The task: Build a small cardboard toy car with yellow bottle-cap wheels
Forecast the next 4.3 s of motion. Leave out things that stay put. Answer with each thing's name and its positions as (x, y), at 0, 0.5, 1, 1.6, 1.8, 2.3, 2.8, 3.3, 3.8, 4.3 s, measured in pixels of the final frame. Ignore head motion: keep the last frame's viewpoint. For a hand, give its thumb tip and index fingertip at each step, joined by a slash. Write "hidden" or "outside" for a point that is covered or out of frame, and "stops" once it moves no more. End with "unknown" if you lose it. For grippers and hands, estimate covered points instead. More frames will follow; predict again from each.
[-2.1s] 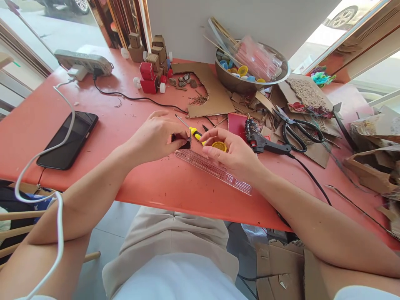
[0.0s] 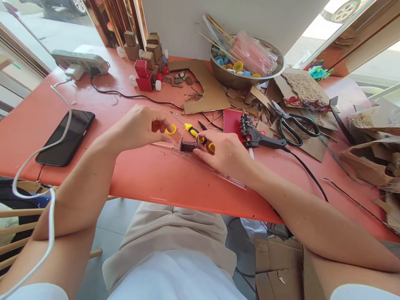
small cardboard car body: (189, 145) (187, 146) (189, 144) (184, 120) (184, 118) (187, 127) (196, 129) (192, 138) (190, 141) (188, 146)
yellow bottle cap: (211, 147) (219, 145) (238, 133) (267, 119) (266, 118) (245, 133) (237, 136) (229, 138) (221, 140) (221, 133)
thin wooden axle stick: hidden (200, 146) (205, 132) (214, 116) (214, 116) (209, 127) (198, 127) (196, 138) (194, 138) hidden
left hand: (170, 139)/(171, 135) (164, 134)/(165, 139) (183, 144)/(191, 133) (177, 128)/(181, 114) (180, 127)/(181, 114) (184, 133)/(185, 120) (187, 133)/(185, 121) (190, 134)/(191, 137) (189, 137)/(190, 145) (197, 144)/(189, 152)
right hand: (192, 151)/(193, 147) (190, 147)/(191, 134) (208, 130)/(213, 142) (226, 113)/(234, 127) (227, 115)/(236, 127) (214, 126)/(213, 137) (200, 125)/(206, 139) (196, 131)/(199, 146) (193, 134)/(198, 147) (215, 134)/(212, 133)

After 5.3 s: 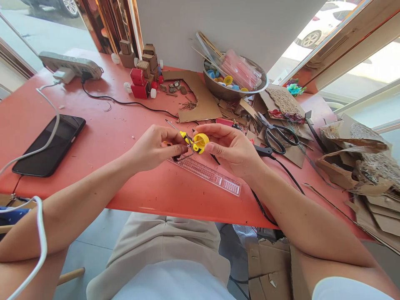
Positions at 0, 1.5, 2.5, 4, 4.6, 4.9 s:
left hand: (193, 148)/(185, 156) (195, 153)/(183, 160) (196, 154)/(180, 161) (193, 151)/(179, 159) (188, 146)/(177, 155) (187, 148)/(181, 153)
right hand: (201, 147)/(192, 134) (196, 153)/(188, 151) (192, 159)/(185, 144) (195, 156)/(188, 148) (201, 140)/(200, 144) (199, 143)/(199, 148)

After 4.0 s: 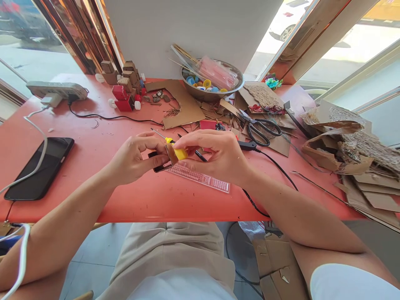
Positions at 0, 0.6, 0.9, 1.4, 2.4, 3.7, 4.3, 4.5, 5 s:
right hand: (176, 160)/(169, 154) (180, 145)/(181, 148) (181, 147)/(181, 152) (172, 161)/(172, 153) (179, 164)/(176, 158) (180, 159)/(173, 160) (180, 158)/(175, 157) (182, 158)/(175, 154) (182, 157)/(175, 154)

